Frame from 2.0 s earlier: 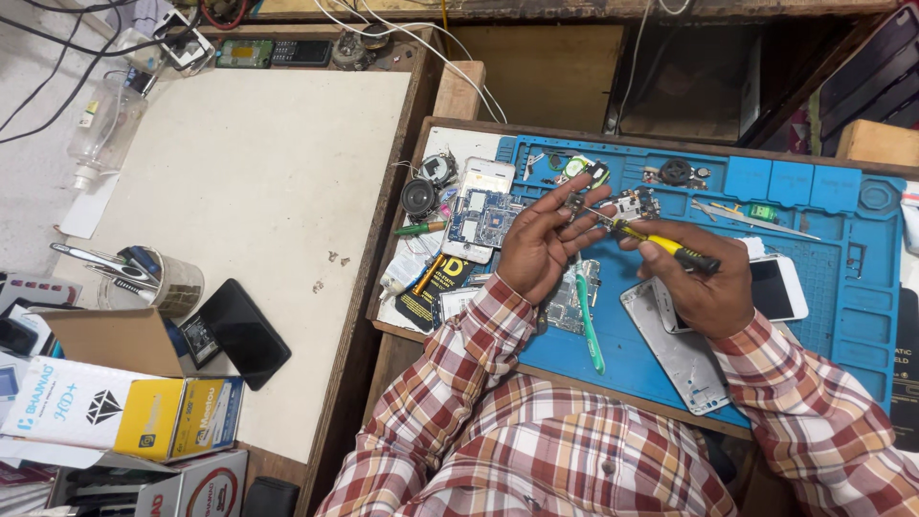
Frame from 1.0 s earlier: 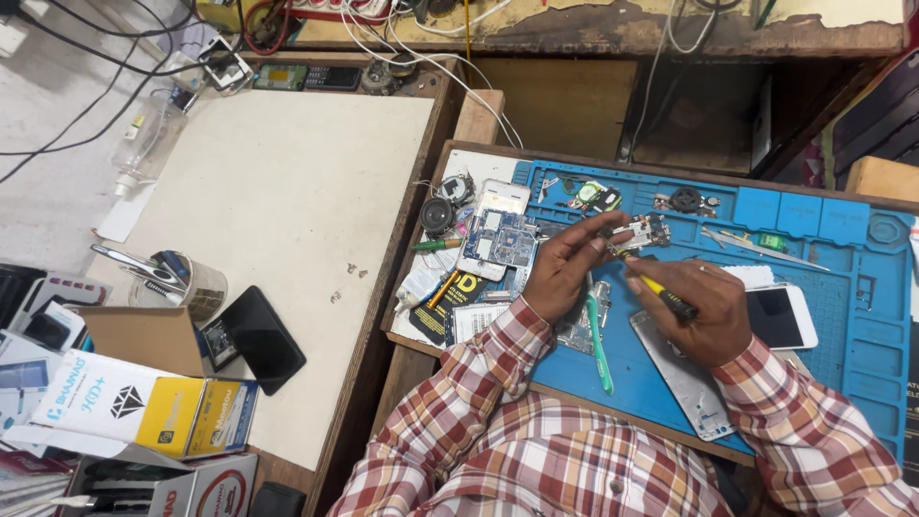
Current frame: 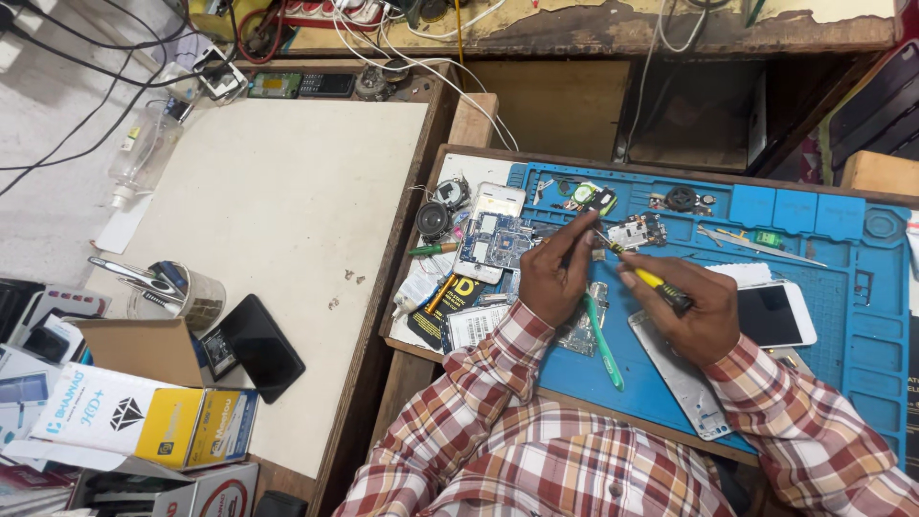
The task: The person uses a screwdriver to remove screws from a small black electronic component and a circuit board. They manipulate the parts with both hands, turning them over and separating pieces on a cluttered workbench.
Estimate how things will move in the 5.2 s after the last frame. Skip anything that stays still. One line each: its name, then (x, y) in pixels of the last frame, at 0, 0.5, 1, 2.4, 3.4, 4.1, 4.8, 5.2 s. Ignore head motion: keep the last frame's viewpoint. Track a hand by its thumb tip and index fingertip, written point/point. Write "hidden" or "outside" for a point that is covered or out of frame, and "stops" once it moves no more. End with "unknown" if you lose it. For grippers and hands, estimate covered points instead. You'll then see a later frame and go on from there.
yellow and black screwdriver: (646, 277) (646, 297) (636, 302) (682, 271) (676, 274) (663, 285) (678, 294) (688, 286)
small black electronic component: (595, 227) (624, 264) (620, 261) (595, 238) (599, 240) (610, 237) (609, 240) (614, 247)
left hand: (592, 238)/(597, 211) (616, 268)/(627, 246) (611, 264)/(619, 245) (597, 246)/(595, 225) (600, 248)/(599, 231) (604, 245)/(604, 226) (599, 239)/(613, 235) (601, 246)/(611, 239)
right hand: (628, 284)/(626, 256) (625, 299)/(634, 277) (616, 308)/(624, 284) (661, 271)/(667, 248) (655, 276)/(660, 255) (644, 285)/(649, 269) (660, 296)/(667, 280) (668, 290)/(679, 271)

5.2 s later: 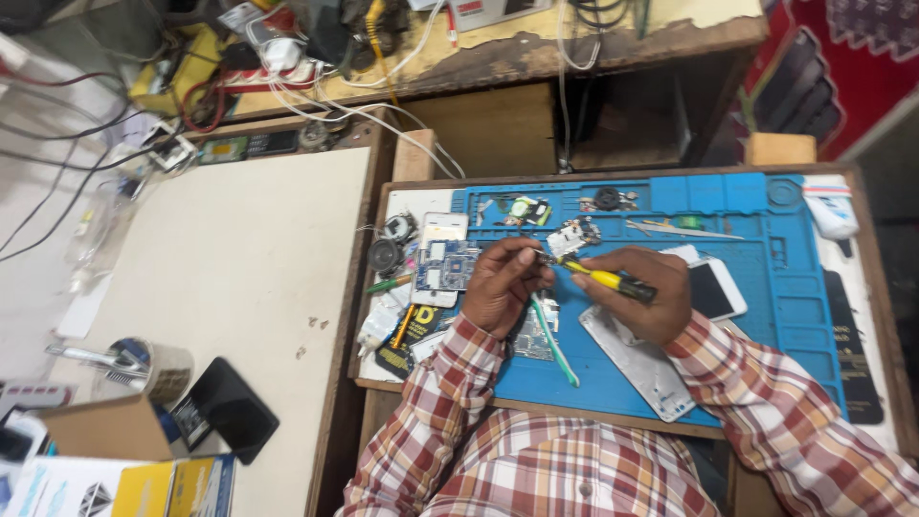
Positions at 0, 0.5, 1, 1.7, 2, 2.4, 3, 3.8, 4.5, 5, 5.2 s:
yellow and black screwdriver: (600, 277) (601, 262) (583, 249) (575, 247) (583, 254) (562, 290) (611, 245) (593, 255) (593, 261) stops
small black electronic component: (537, 253) (528, 246) (524, 263) (514, 244) (515, 233) (496, 227) (517, 238) (561, 269) (561, 268) (563, 279) (566, 283)
left hand: (525, 254)/(534, 246) (522, 258)/(525, 233) (523, 273)/(513, 248) (509, 257)/(507, 235) (508, 249)/(517, 235) (499, 240)/(507, 234) (502, 244)/(516, 229) (550, 277)/(552, 265) (555, 283)/(554, 268) (557, 292)/(558, 272) (559, 295)/(560, 276)
right hand: (584, 284)/(590, 266) (584, 274)/(586, 249) (580, 257)/(577, 242) (567, 260)/(564, 240) (574, 263)/(577, 240) (558, 295)/(564, 280) (598, 246)/(604, 240) (573, 263)/(580, 247) (574, 271)/(575, 258) (572, 283)/(577, 265) (573, 287)/(579, 273)

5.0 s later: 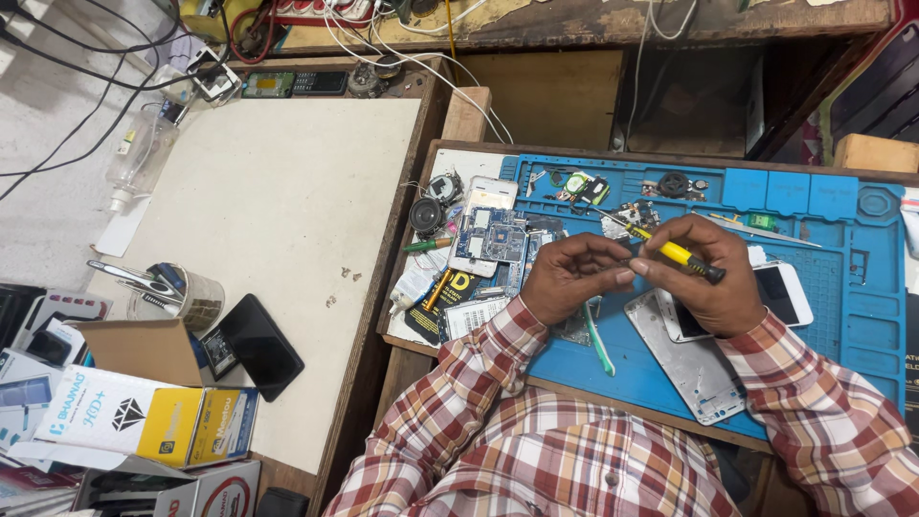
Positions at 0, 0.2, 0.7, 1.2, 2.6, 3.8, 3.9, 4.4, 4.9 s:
yellow and black screwdriver: (669, 250) (669, 254) (672, 254) (669, 249) (675, 236) (697, 224) (702, 224) (730, 217) (762, 219)
small black electronic component: (630, 264) (633, 269) (634, 265) (631, 262) (624, 242) (637, 251) (628, 245) (558, 175) (560, 180)
left hand: (619, 277)/(623, 256) (622, 281)/(626, 260) (621, 277)/(624, 261) (616, 267)/(620, 256) (598, 236)/(617, 240) (617, 260)/(619, 243) (610, 252)/(611, 238) (556, 174)/(555, 162) (569, 257)/(569, 224)
right hand: (643, 269)/(651, 251) (642, 274)/(651, 260) (643, 269)/(650, 260) (647, 261)/(652, 248) (647, 247)/(660, 232) (669, 228)/(680, 214) (674, 226)/(684, 214) (702, 211)/(714, 212) (723, 203)/(748, 210)

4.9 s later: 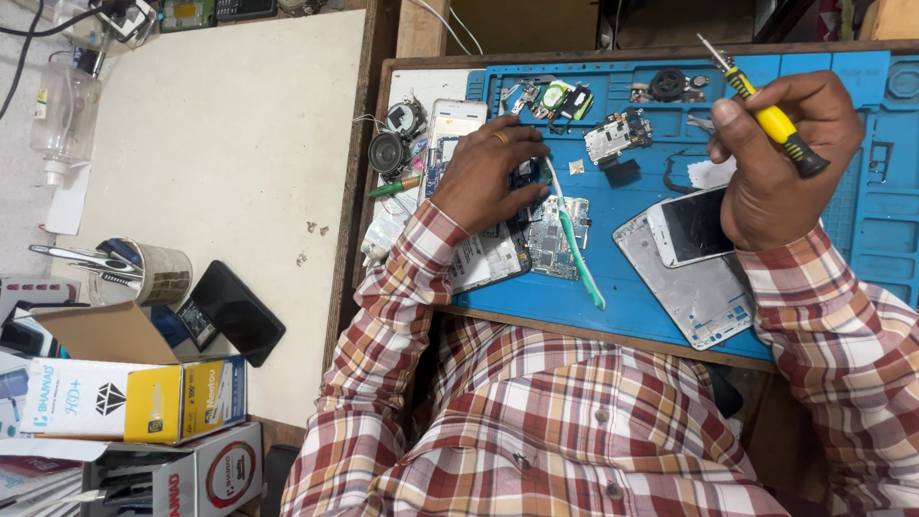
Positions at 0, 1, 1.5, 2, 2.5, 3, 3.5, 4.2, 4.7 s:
yellow and black screwdriver: (771, 121) (754, 126) (737, 131) (714, 133) (704, 125) (709, 139) (687, 160) (717, 132) (708, 129)
dark green circuit board: (556, 237) (575, 234) (557, 233) (584, 222) (586, 158) (589, 157) (563, 164) (606, 166) (617, 157)
green and white toothbrush: (572, 237) (592, 274) stops
left hand: (544, 188)/(541, 150) (584, 262)/(570, 184) (563, 272)/(551, 197) (572, 206)/(551, 194) (554, 125)/(549, 129) (579, 189)/(582, 126) (520, 160)/(577, 128) (556, 142)/(617, 137) (588, 159)/(612, 118)
right hand: (723, 106)/(754, 111) (709, 112)/(734, 117) (694, 120)/(718, 124) (680, 128)/(691, 125) (658, 152)/(674, 114) (665, 145)/(685, 129) (637, 166)/(662, 150) (669, 140)/(698, 126) (673, 133)/(686, 112)

